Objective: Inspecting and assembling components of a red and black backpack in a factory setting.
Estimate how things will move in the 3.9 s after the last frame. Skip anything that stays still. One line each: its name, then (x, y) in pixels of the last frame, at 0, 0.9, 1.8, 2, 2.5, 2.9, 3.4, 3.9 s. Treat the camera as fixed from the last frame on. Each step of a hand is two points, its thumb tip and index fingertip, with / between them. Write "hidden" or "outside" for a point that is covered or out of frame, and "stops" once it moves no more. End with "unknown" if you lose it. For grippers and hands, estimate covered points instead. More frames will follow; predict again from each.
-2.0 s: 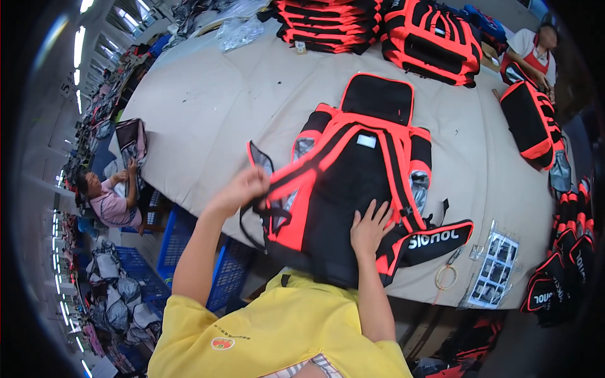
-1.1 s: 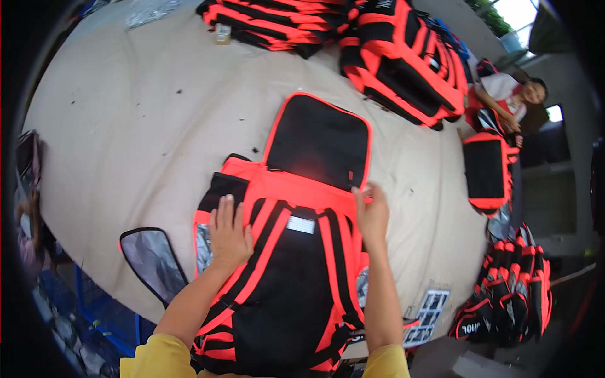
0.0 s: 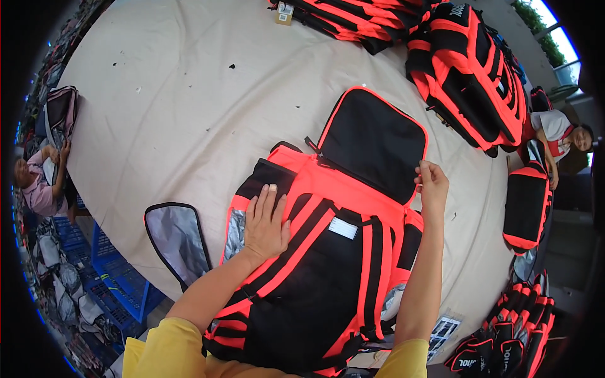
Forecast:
red and black backpack: (317, 260) (320, 255) (318, 272) (318, 273) (312, 274) (313, 268) (310, 271) (311, 286)
left hand: (287, 224)/(283, 196) (292, 223)/(287, 195) (272, 213)/(275, 192) (271, 212)/(273, 191) (280, 218)/(281, 196) (284, 218)/(280, 192) (282, 230)/(277, 202) (276, 266)/(259, 222)
right hand: (423, 161)/(418, 163) (431, 176)/(430, 175) (384, 262)/(383, 268) (380, 262)/(381, 267) (392, 266)/(389, 267) (431, 215)/(436, 205) (351, 323)/(386, 310) (397, 291)/(403, 284)

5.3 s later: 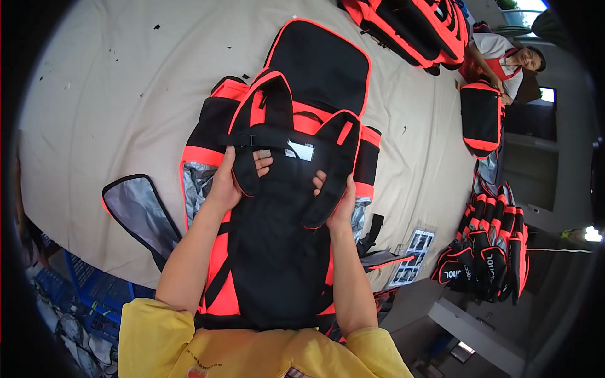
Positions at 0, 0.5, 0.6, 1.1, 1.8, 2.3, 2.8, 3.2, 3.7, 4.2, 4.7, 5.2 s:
red and black backpack: (282, 198) (281, 194) (283, 197) (279, 202) (279, 212) (285, 215) (281, 220) (279, 228) (283, 242) (306, 259) (290, 254) (292, 264)
left hand: (227, 145)/(260, 146) (226, 146)/(258, 147) (229, 144)/(262, 147) (227, 157)/(246, 157) (280, 259)/(282, 254) (293, 268)/(293, 255) (324, 156)/(320, 153) (301, 164)/(292, 162) (296, 277)/(295, 256) (326, 202)/(309, 181) (260, 219)/(227, 182) (253, 309)/(260, 303)
right hand: (354, 175)/(326, 169) (352, 175)/(324, 170) (353, 174)/(326, 169) (365, 191)/(330, 191) (305, 264)/(307, 243) (301, 263)/(303, 242) (252, 298)/(253, 275) (254, 299)/(256, 280) (291, 277)/(301, 263) (274, 325)/(273, 310) (280, 325)/(280, 312) (288, 321)/(286, 309)

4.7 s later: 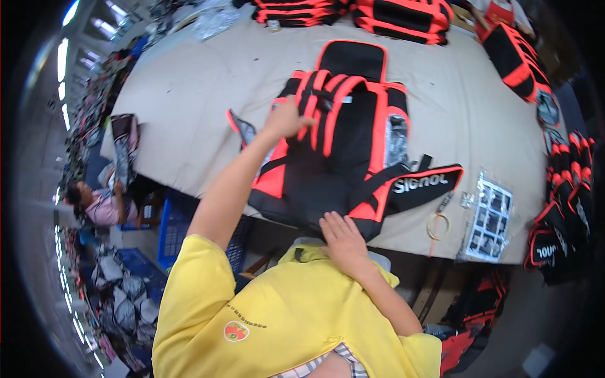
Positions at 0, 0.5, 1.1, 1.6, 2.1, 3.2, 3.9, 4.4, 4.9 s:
red and black backpack: (331, 146) (329, 147) (310, 150) (324, 157) (320, 153) (332, 154) (333, 146) (335, 147) (340, 147)
left hand: (310, 120)/(292, 98) (297, 203)/(304, 195) (342, 230)/(351, 209) (340, 229)/(354, 216) (274, 208)/(289, 200) (266, 192)/(250, 167) (311, 152)/(311, 127) (270, 197)/(270, 169) (323, 174)/(323, 156)
right hand: (324, 249)/(324, 220) (329, 234)/(328, 213) (364, 228)/(360, 212) (354, 242)/(348, 230) (362, 246)/(362, 238) (369, 246)/(365, 237) (356, 230)/(358, 224) (366, 235)/(366, 228) (359, 234)/(362, 226)

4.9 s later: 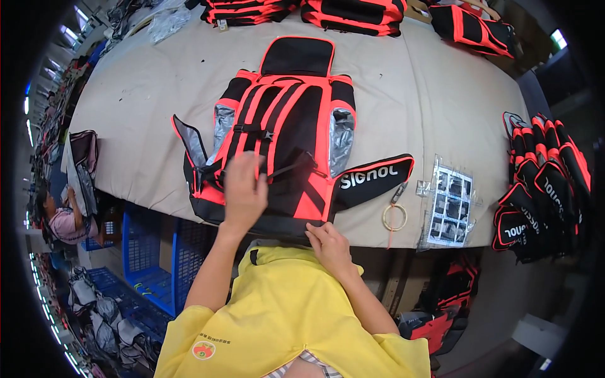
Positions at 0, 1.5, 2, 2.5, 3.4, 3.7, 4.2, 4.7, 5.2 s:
red and black backpack: (279, 146) (276, 147) (275, 147) (276, 146) (274, 147) (277, 137) (293, 130) (297, 131) (291, 139)
left hand: (262, 177)/(260, 159) (249, 182)/(254, 171) (234, 202)/(241, 191) (257, 169)/(247, 171) (243, 131)/(243, 129) (299, 179)/(299, 165) (330, 214)/(324, 197) (319, 170)/(304, 143) (347, 179)/(336, 149)
right hand: (309, 235)/(310, 226) (307, 236)/(310, 223) (269, 282)/(245, 266) (202, 324)/(119, 252) (282, 235)/(283, 229) (361, 198)/(365, 196) (399, 218)/(403, 210) (350, 185)/(354, 168) (366, 245)/(361, 241)

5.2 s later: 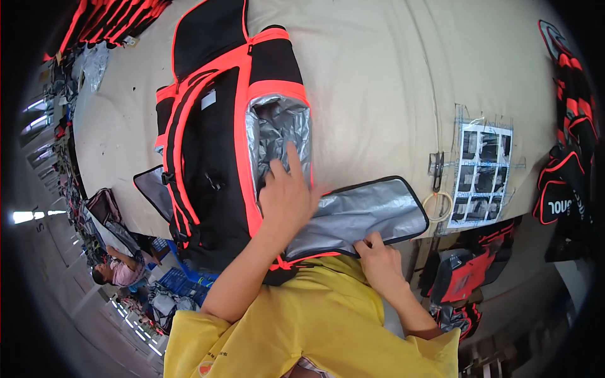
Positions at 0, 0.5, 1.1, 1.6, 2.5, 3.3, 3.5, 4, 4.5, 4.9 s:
red and black backpack: (232, 161) (231, 158) (230, 160) (227, 163) (213, 184) (225, 167) (232, 170) (212, 169) (115, 214) (159, 196)
left hand: (322, 184)/(293, 150) (280, 159)/(276, 147) (301, 133)/(295, 125) (302, 266)/(282, 232) (215, 249)/(204, 236) (227, 255)/(216, 242) (208, 232)/(204, 220) (210, 197)/(212, 183) (162, 280)/(147, 270) (261, 278)/(270, 270)
right hand: (363, 254)/(357, 247) (358, 264)/(355, 258) (360, 261)/(356, 255) (311, 173)/(301, 163) (309, 252)/(299, 238) (314, 236)/(351, 229) (307, 235)/(337, 225) (299, 233)/(304, 222) (192, 256)/(187, 228) (203, 244)/(179, 220)

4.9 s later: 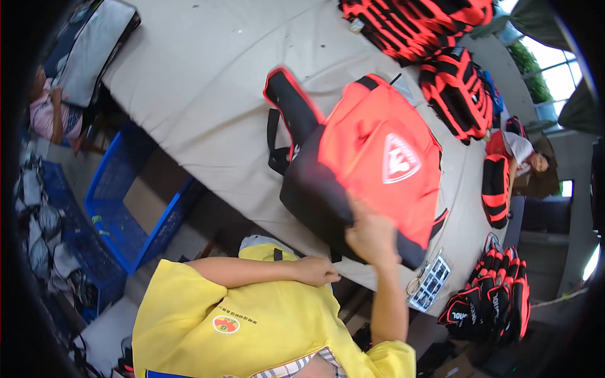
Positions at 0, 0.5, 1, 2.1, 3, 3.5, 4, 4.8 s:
red and black backpack: (369, 165) (366, 175) (365, 176) (365, 175) (362, 179) (363, 180) (362, 185) (363, 186)
left hand: (337, 282)/(331, 280) (311, 194)/(331, 173) (284, 196)/(306, 185) (327, 176)/(330, 172) (308, 217)/(314, 207) (303, 213)/(308, 205) (301, 220)/(310, 209) (293, 223)/(307, 211)
right hand: (358, 227)/(353, 193) (383, 259)/(398, 242) (369, 268)/(382, 249) (335, 246)/(350, 249) (377, 206)/(375, 209) (352, 267)/(354, 266) (398, 214)/(402, 214) (335, 281)/(332, 271)

